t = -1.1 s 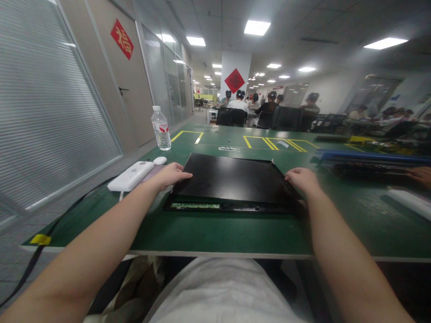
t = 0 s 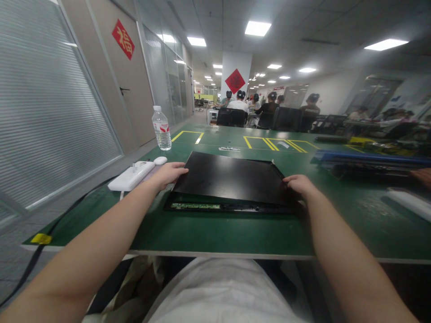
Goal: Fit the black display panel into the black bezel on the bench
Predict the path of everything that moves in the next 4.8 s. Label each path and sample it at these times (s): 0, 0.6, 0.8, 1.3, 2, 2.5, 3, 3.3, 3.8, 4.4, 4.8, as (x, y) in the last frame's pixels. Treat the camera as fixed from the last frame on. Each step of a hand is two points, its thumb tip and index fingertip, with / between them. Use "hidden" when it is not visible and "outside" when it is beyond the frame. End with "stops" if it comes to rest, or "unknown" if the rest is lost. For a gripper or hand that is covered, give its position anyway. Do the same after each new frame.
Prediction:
left hand: (192, 172)/(190, 166) (188, 176)/(189, 171) (187, 177)/(188, 172) (188, 179)/(188, 175) (188, 178)/(187, 175) (188, 178)/(187, 175) (188, 179)/(186, 173) (192, 181)/(189, 172) (195, 185)/(195, 177) (178, 181)/(192, 174) (177, 181)/(190, 180)

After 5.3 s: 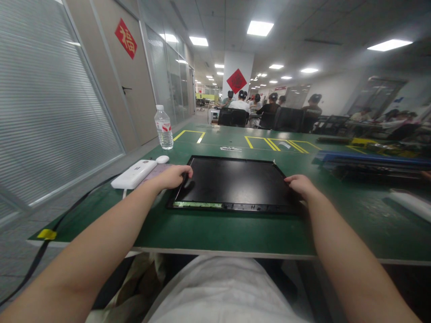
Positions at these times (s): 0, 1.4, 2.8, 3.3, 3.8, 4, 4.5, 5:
black display panel: (234, 180) (234, 173) (235, 169) (234, 171) (234, 175) stops
left hand: (180, 181)/(190, 179) (192, 171)/(189, 157) (191, 169)/(188, 159) (192, 170)/(189, 161) (194, 173)/(190, 163) (195, 172)/(190, 162) (195, 170)/(189, 161) (195, 172)/(193, 164)
right hand: (289, 187)/(282, 181) (283, 178)/(286, 174) (285, 179)/(289, 170) (284, 179)/(287, 173) (284, 180)/(287, 178) (284, 182)/(285, 181) stops

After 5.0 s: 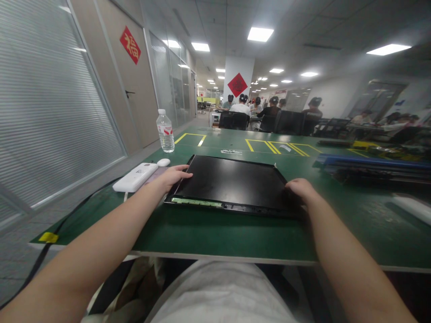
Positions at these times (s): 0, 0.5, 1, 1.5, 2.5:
black display panel: (234, 180) (233, 180) (233, 179) (234, 174) (241, 166)
left hand: (196, 176)/(194, 167) (197, 174)/(194, 165) (197, 170)/(193, 161) (196, 167)/(193, 155) (185, 157)/(189, 154)

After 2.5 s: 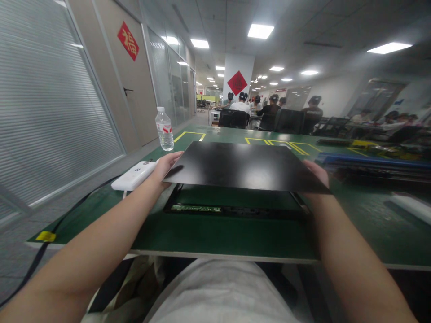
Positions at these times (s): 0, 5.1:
black display panel: (241, 165) (250, 161)

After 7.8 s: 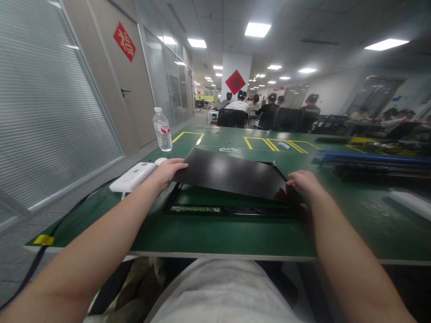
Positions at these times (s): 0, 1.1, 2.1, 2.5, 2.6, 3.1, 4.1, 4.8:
left hand: (191, 167)/(188, 162) (194, 175)/(190, 171) (193, 175)/(191, 174) (192, 176)/(191, 174) (192, 175)/(191, 174) (193, 175)/(192, 173) (193, 175)/(192, 172) (193, 172)/(192, 169)

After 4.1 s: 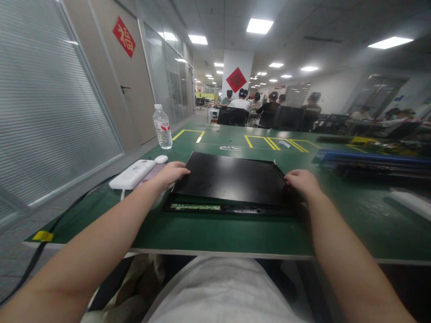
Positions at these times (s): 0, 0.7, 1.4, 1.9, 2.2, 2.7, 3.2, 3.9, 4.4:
left hand: (193, 173)/(192, 170) (193, 170)/(192, 167) (190, 177)/(190, 174) (189, 178)/(189, 175) (189, 178)/(189, 176) (189, 179)/(189, 178) (189, 180)/(187, 179) (194, 195)/(197, 177) (191, 203)/(205, 180)

